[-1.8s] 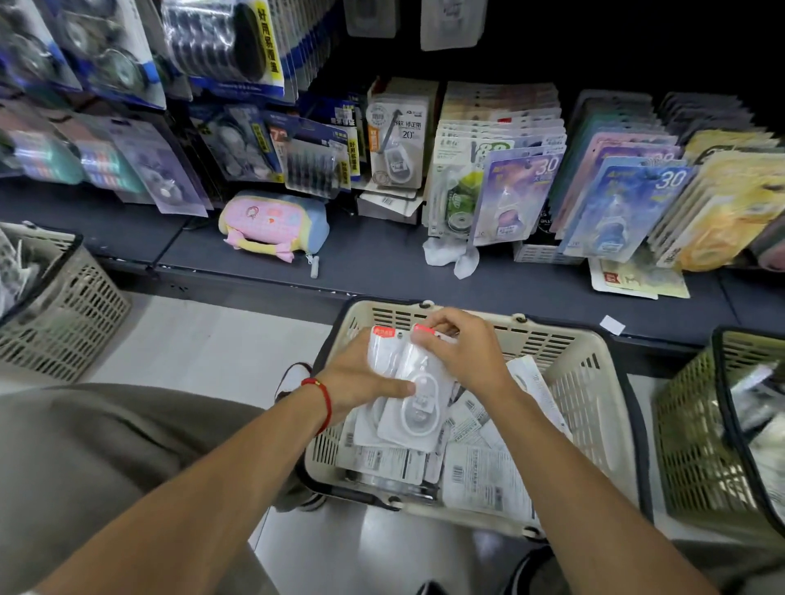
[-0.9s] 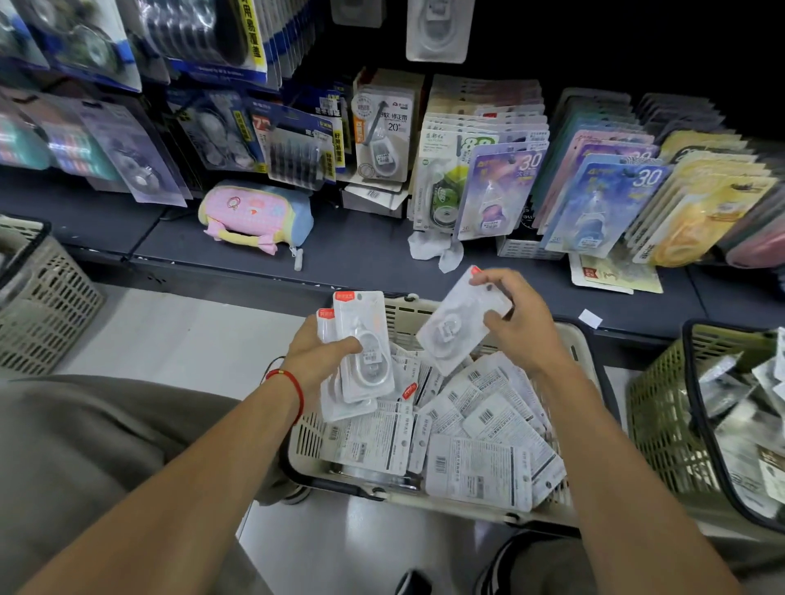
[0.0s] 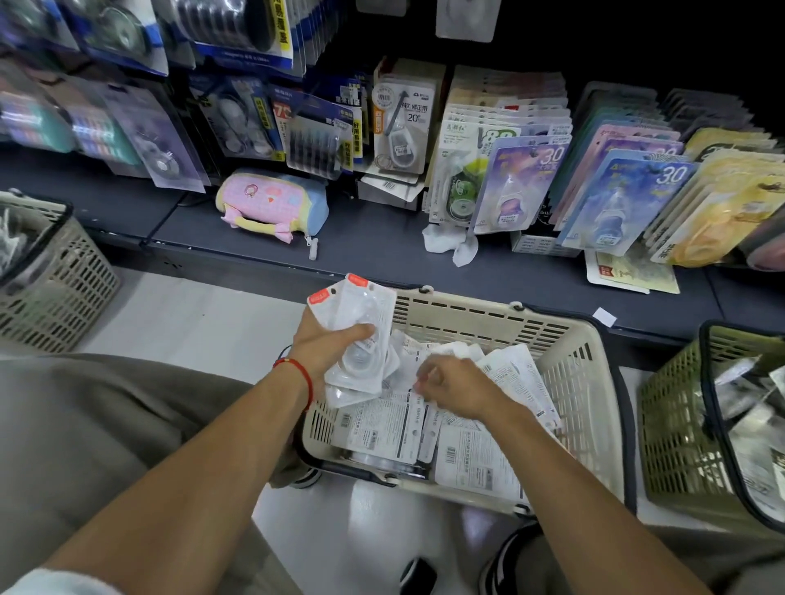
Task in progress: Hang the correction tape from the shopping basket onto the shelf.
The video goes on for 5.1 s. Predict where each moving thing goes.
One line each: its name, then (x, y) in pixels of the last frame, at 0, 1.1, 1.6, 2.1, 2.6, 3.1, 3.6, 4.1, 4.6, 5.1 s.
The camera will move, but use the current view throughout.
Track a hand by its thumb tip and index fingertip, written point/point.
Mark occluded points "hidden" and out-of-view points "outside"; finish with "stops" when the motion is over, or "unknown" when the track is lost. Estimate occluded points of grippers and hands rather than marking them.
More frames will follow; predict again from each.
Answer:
white correction tape pack with red tab: (329, 321) (379, 267) (398, 91) (365, 66) (266, 34) (270, 31) (338, 48) (321, 67) (305, 43) (335, 42)
white correction tape pack with red tab: (346, 337) (398, 285) (419, 119) (379, 54) (289, 26) (291, 20) (363, 32) (381, 97) (369, 80) (400, 68)
white correction tape pack with red tab: (365, 334) (422, 292) (438, 113) (419, 86) (345, 47) (350, 41) (416, 74) outside outside outside
white correction tape pack with red tab: hidden (499, 283) (493, 117) (488, 56) outside outside outside hidden hidden hidden
left hand: (375, 329)/(348, 307) (431, 290)/(413, 256) (467, 102)/(448, 77) (427, 74)/(405, 58) (339, 46)/(284, 6) (346, 39)/outside (414, 54)/(371, 44) (349, 57)/(346, 49) (335, 42)/(328, 28) (366, 31)/(354, 17)
right hand: (414, 385)/(419, 377) (501, 218)/(511, 238) (491, 111)/(490, 110) (475, 67)/(487, 53) outside outside/(490, 12) (421, 72)/(438, 63) outside (475, 1)/outside (406, 86)/(408, 63)

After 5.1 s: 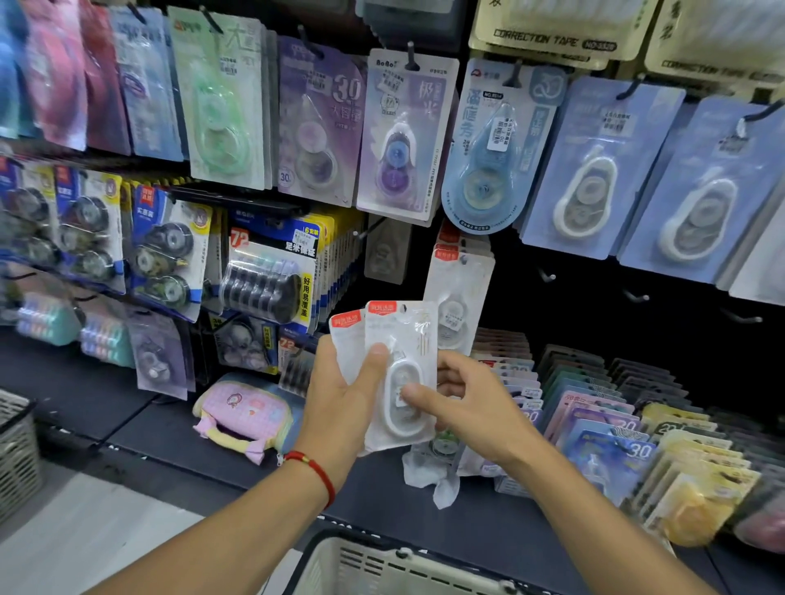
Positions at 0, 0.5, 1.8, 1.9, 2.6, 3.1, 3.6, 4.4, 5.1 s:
white correction tape pack with red tab: (350, 350) (368, 368) (452, 323) (455, 318) (449, 306) (455, 290) (478, 385) stops
white correction tape pack with red tab: (401, 372) (466, 327) hidden hidden hidden hidden hidden hidden hidden
left hand: (376, 344)/(367, 332) (376, 361)/(360, 334) (394, 398)/(398, 338) (388, 405)/(397, 338) (385, 421)/(393, 364) (361, 446)/(378, 402) outside outside outside
right hand: (405, 386)/(407, 364) (473, 335)/(472, 327) (448, 343)/(451, 336) (456, 335)/(459, 331) (438, 373)/(437, 327) (453, 352)/(440, 313) outside outside outside

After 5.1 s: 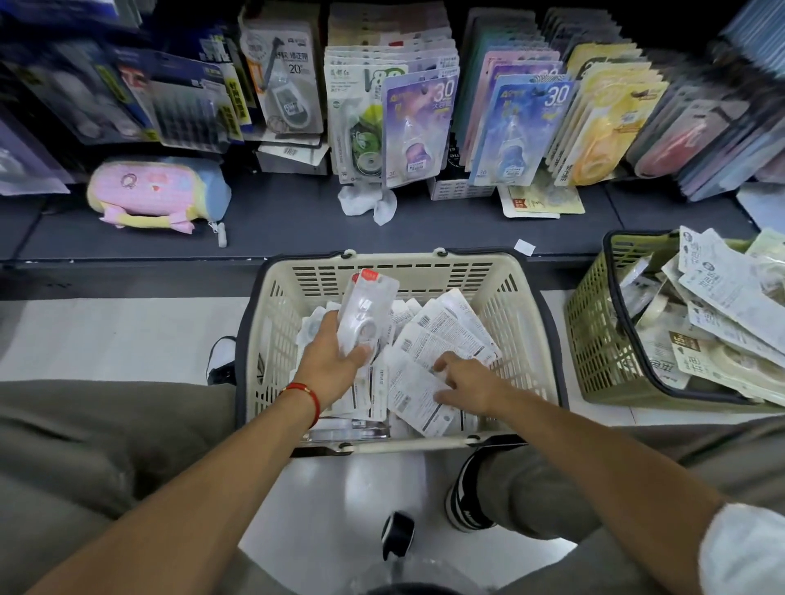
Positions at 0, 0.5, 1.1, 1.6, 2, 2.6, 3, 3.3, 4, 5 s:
white correction tape pack with red tab: (365, 315) (361, 312) (364, 343) (324, 332) (315, 291) (324, 91) outside outside outside outside
white correction tape pack with red tab: hidden (380, 318) hidden hidden hidden (343, 96) outside outside outside outside
white correction tape pack with red tab: hidden (424, 329) (403, 348) (364, 334) (354, 296) (361, 95) outside outside outside outside
white correction tape pack with red tab: hidden hidden hidden (443, 350) (467, 284) (400, 134) outside outside outside hidden
left hand: (368, 341)/(358, 315) (375, 354)/(366, 317) (399, 347)/(396, 335) (365, 340)/(353, 323) (357, 305)/(347, 282) (381, 117)/(385, 82) outside outside outside outside
right hand: (435, 396)/(436, 369) (426, 328)/(423, 330) (420, 302)/(429, 327) (466, 388)/(442, 339) (481, 250)/(483, 263) (380, 16)/(405, 9) outside/(332, 33) outside outside outside

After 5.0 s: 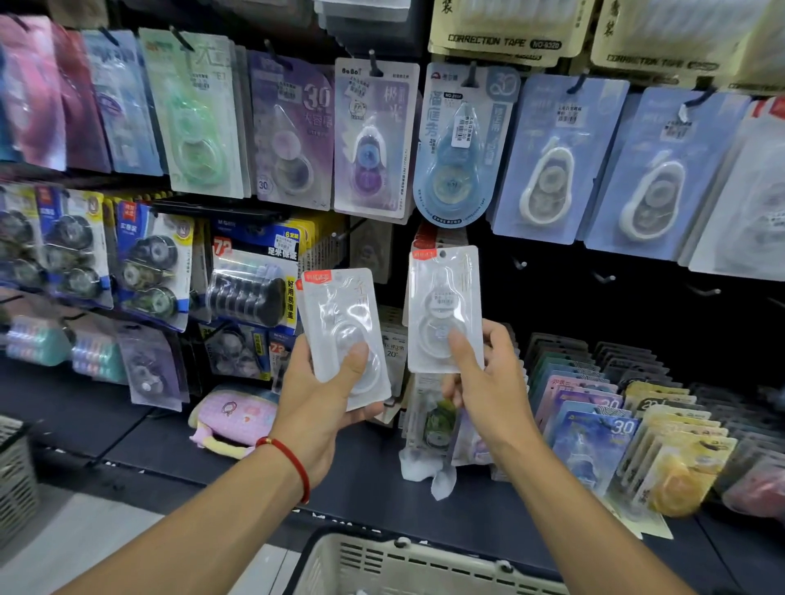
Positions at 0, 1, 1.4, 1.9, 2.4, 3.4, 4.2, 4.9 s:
white correction tape pack with red tab: (307, 329) (329, 329) (358, 344) (345, 336) (347, 336) (435, 307) (433, 292) (426, 298)
white correction tape pack with red tab: (345, 337) (371, 349) (433, 317) (434, 307) (434, 291) hidden hidden hidden
white correction tape pack with red tab: (444, 309) (434, 289) hidden hidden hidden hidden hidden hidden
left hand: (365, 345)/(346, 324) (387, 357)/(365, 340) (360, 350)/(359, 330) (347, 347)/(344, 325) (348, 347)/(345, 328) (413, 369)/(406, 317) (379, 431)/(399, 404) outside
right hand: (453, 330)/(456, 326) (409, 366)/(408, 369) (450, 333)/(453, 332) (451, 314)/(459, 316) (416, 342)/(414, 306) (440, 327)/(444, 304) (428, 349)/(416, 311) outside

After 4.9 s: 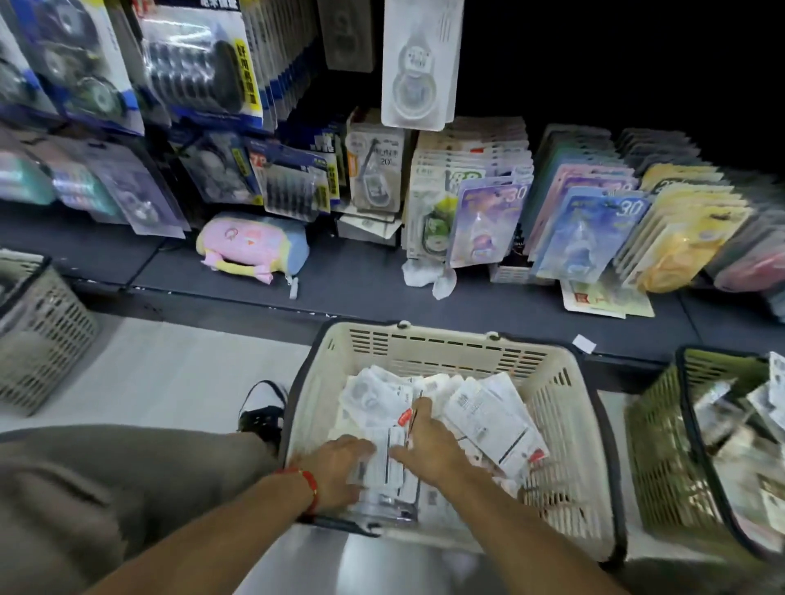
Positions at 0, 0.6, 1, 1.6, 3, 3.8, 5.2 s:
white correction tape pack with red tab: hidden (404, 427) (344, 359) (317, 359) (362, 357) (338, 124) (249, 56)
white correction tape pack with red tab: hidden hidden (386, 401) (345, 372) (378, 361) (365, 138) (290, 67)
white correction tape pack with red tab: hidden hidden hidden (439, 399) (398, 393) (423, 55) outside
white correction tape pack with red tab: hidden hidden hidden hidden (485, 389) (508, 179) (420, 2)
left hand: (358, 488)/(373, 446) (380, 450)/(399, 411) (337, 390)/(335, 361) (326, 385)/(329, 362) (406, 396)/(387, 357) (411, 187)/(373, 133) (352, 94)/(296, 49)
right hand: (390, 452)/(414, 411) (417, 403)/(417, 409) (413, 398)/(423, 390) (465, 352)/(460, 350) (502, 383)/(494, 392) (528, 135)/(557, 181) (441, 44)/(457, 102)

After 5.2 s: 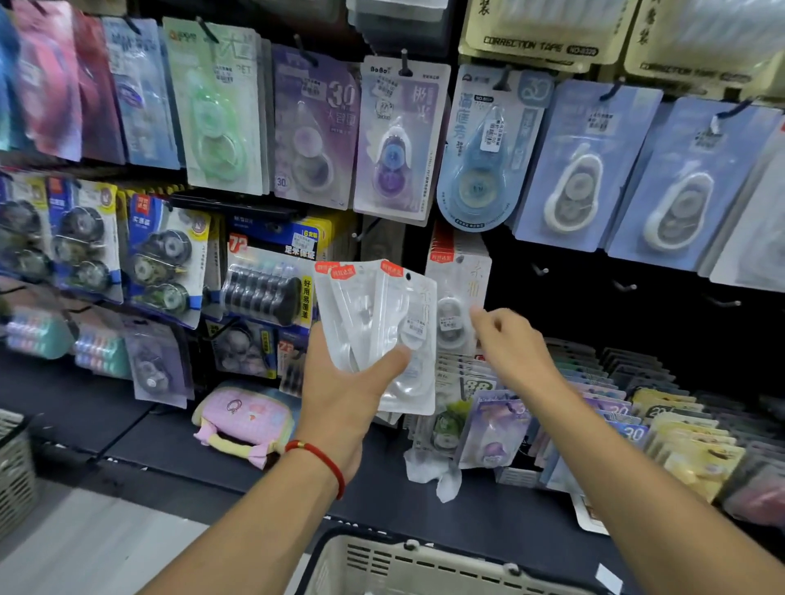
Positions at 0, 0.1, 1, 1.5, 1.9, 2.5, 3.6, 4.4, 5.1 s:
white correction tape pack with red tab: (328, 313) (349, 318) (390, 335) (412, 342) (424, 353) (429, 355) (533, 324) (522, 339) (522, 339)
white correction tape pack with red tab: (355, 317) (374, 320) (432, 359) (459, 362) (525, 332) (531, 314) hidden hidden hidden
white correction tape pack with red tab: (406, 337) (442, 345) (604, 332) (615, 282) (615, 282) (615, 282) hidden hidden hidden
left hand: (409, 353)/(363, 307) (428, 362)/(387, 317) (454, 375)/(419, 332) (482, 383)/(441, 334) (449, 379)/(428, 337) (446, 389)/(432, 340) (492, 433)/(503, 375) outside outside
right hand: (472, 305)/(483, 346) (459, 329)/(451, 357) (558, 315)/(559, 313) (493, 357)/(486, 359) (540, 345)/(533, 340) (540, 343)/(563, 333) (543, 336)/(540, 351) outside outside/(435, 590)

